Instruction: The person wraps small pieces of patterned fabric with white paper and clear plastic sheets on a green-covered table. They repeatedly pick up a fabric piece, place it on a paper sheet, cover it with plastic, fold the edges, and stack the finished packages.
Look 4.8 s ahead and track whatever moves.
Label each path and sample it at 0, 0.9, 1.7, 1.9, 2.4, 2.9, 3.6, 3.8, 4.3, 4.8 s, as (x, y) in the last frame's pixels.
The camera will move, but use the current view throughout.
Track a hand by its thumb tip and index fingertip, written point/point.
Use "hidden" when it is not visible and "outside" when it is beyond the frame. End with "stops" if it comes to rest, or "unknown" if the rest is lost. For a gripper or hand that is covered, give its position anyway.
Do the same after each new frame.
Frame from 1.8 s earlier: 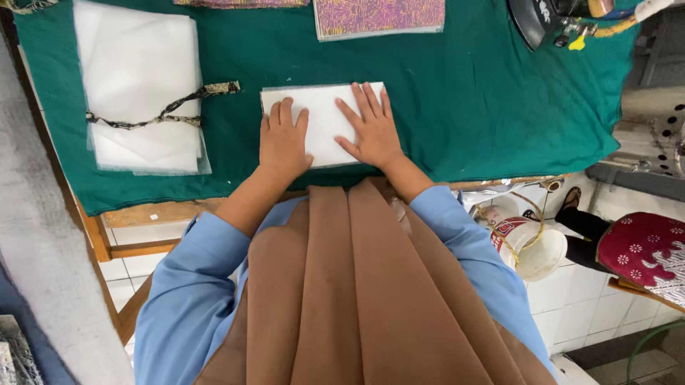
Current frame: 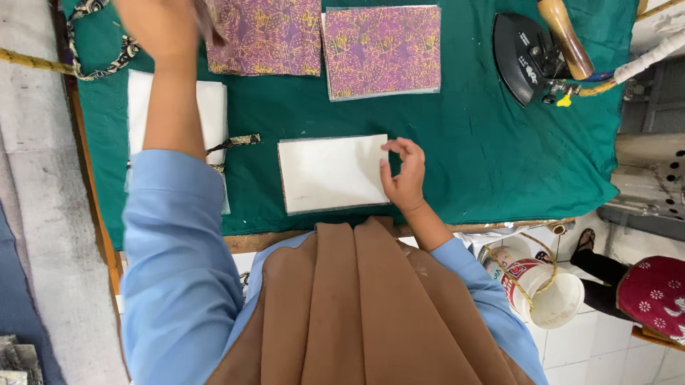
purple and yellow patterned fabric piece: (209, 21) (223, 56) (317, 194) (325, 206) (341, 187) stops
left hand: outside (246, 91)/(253, 75) (280, 204)/(277, 197) (284, 206)/(282, 213) (298, 185)/(289, 174) (295, 191)/(281, 171) (324, 211)/(309, 163) (320, 207)/(305, 169) (276, 207)/(267, 193) (268, 209)/(254, 196)
right hand: (383, 162)/(395, 142) (298, 86)/(278, 71) (366, 179)/(358, 171) (375, 186)/(371, 186) (388, 170)/(398, 151) (388, 174)/(398, 152) (355, 181)/(363, 150) (369, 151)/(375, 131) outside outside

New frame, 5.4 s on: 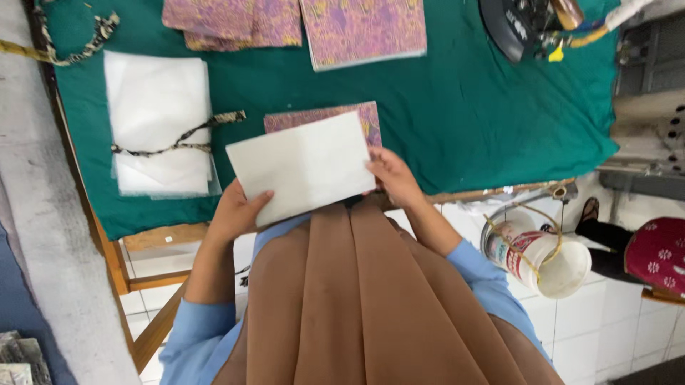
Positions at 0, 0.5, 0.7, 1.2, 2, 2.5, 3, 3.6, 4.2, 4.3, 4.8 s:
white paper sheet: (302, 167) (325, 143) (326, 151) (326, 152) (318, 158) stops
clear plastic sheet: hidden hidden hidden hidden hidden (110, 83) (16, 145) (270, 141) (321, 155) stops
left hand: (272, 189)/(265, 166) (276, 161)/(274, 142) (282, 169)/(275, 146) (283, 171)/(271, 148) (309, 182)/(302, 148) (108, 87)/(107, 84) outside (252, 142)/(250, 123) (275, 145)/(270, 136) (275, 140)/(265, 128) (275, 160)/(257, 124)
right hand: (369, 162)/(362, 149) (382, 141)/(384, 137) (379, 149)/(382, 146) (378, 152)/(382, 149) (325, 181)/(318, 147) (324, 186)/(318, 152) (326, 180)/(321, 146) (310, 130)/(303, 126) (369, 122)/(366, 125) (369, 124)/(370, 124) (367, 145)/(380, 131)

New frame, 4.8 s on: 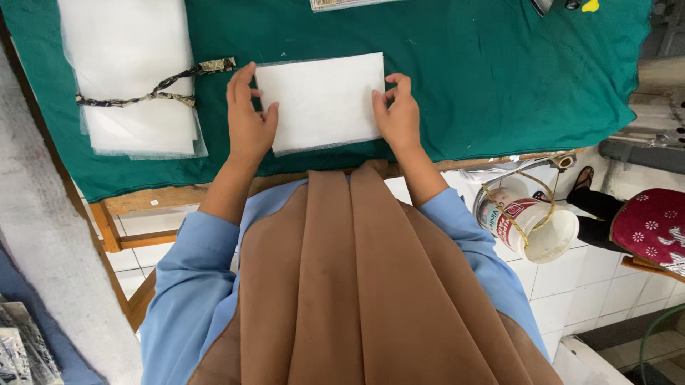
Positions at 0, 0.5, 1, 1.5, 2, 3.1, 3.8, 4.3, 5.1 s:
purple and yellow patterned fabric piece: hidden hidden hidden hidden hidden (260, 104) (312, 110) (321, 100) (318, 112)
left hand: (273, 108)/(252, 65) (270, 134)/(260, 92) (314, 122)/(296, 81) (315, 122)/(295, 77) (279, 111)/(258, 75) (253, 118)/(260, 104) (269, 116)/(268, 105) (274, 113)/(257, 88) (270, 131)/(264, 104)
right hand: (375, 94)/(390, 78) (378, 120)/(378, 107) (340, 100)/(352, 60) (341, 103)/(355, 61) (344, 55)/(347, 26) (325, 116)/(326, 89) (366, 103)/(372, 82) (377, 103)/(402, 67) (379, 111)/(393, 75)

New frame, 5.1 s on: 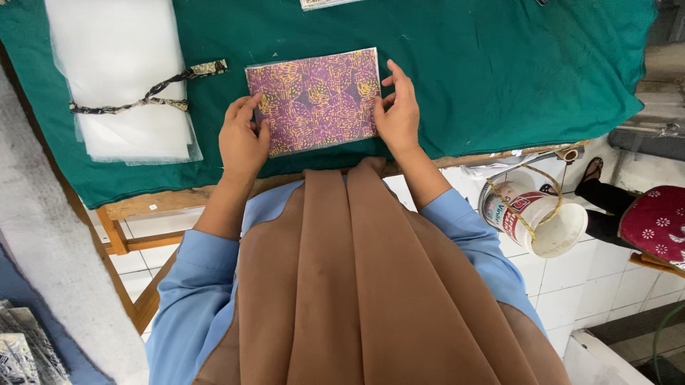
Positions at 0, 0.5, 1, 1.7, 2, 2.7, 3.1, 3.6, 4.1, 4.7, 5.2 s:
white paper sheet: hidden hidden hidden outside outside (288, 95) (301, 112) (300, 118) (288, 130) stops
clear plastic sheet: hidden hidden hidden hidden hidden hidden hidden hidden hidden outside (215, 207)
left hand: (266, 123)/(259, 96) (315, 127)/(302, 84) (290, 145)/(273, 108) (244, 143)/(233, 124) (242, 142)/(232, 126) (254, 123)/(236, 96) (258, 129)/(245, 106) (263, 133)/(242, 104) (242, 116)/(213, 84) (3, 86)/(1, 86) (239, 168)/(234, 159)
right hand: (378, 101)/(393, 62) (332, 106)/(345, 63) (358, 53)/(368, 27) outside outside (380, 87)/(369, 72) (363, 92)/(368, 83) (364, 98)/(372, 84) (305, 151)/(286, 123) (307, 154)/(287, 125) (283, 163)/(262, 142)

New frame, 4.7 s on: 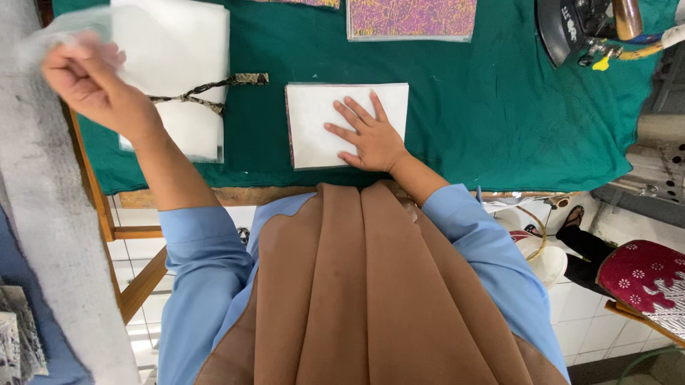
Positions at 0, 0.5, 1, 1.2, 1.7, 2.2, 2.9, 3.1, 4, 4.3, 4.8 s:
clear plastic sheet: (66, 37) (289, 180) (344, 125) stops
purple and yellow patterned fabric piece: outside outside outside outside outside outside outside outside outside outside (289, 36)
left hand: (86, 45)/(83, 45) (297, 151)/(297, 141) (295, 102)/(280, 79) (295, 94)/(282, 71) (297, 106)/(288, 77) (328, 125)/(321, 94) (314, 19)/outside (318, 12)/outside outside outside (330, 119)/(325, 114)
right hand: (340, 154)/(326, 124) (331, 154)/(312, 133) (393, 103)/(393, 105) (395, 101)/(400, 104) (399, 104)/(406, 105) (384, 113)/(396, 93) (353, 136)/(362, 96) (353, 134)/(363, 96) (351, 139)/(359, 102) (351, 140)/(359, 103) (361, 111)/(346, 90)

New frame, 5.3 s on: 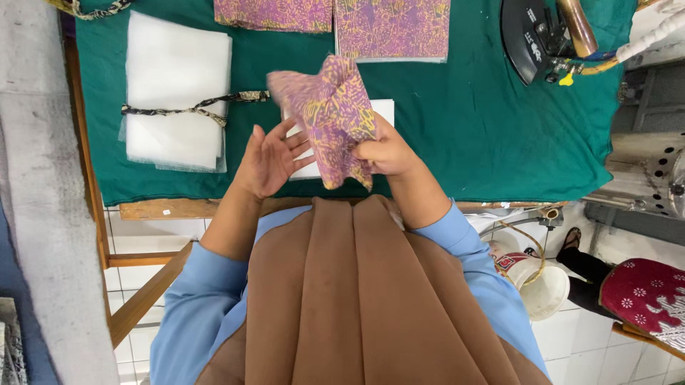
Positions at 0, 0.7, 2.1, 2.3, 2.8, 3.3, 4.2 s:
stack of layered fabric, paper and plastic sheets: (338, 139) (338, 139) (338, 139) (338, 139) (334, 128) (332, 126) (454, 65)
purple and yellow patterned fabric piece: (330, 120) (336, 132) (342, 143) (342, 143) (330, 124) (328, 124) (435, 65)
left hand: (255, 125)/(293, 110) (297, 131)/(286, 113) (310, 150)/(323, 119) (267, 131)/(267, 107) (277, 129)/(275, 130) (280, 140)/(272, 123) (395, 98)/(384, 72)
right hand: (360, 151)/(336, 110) (381, 127)/(385, 126) (361, 144)/(366, 117) (411, 121)/(415, 109) (381, 115)/(382, 117) (376, 119)/(372, 123) (444, 117)/(443, 100)

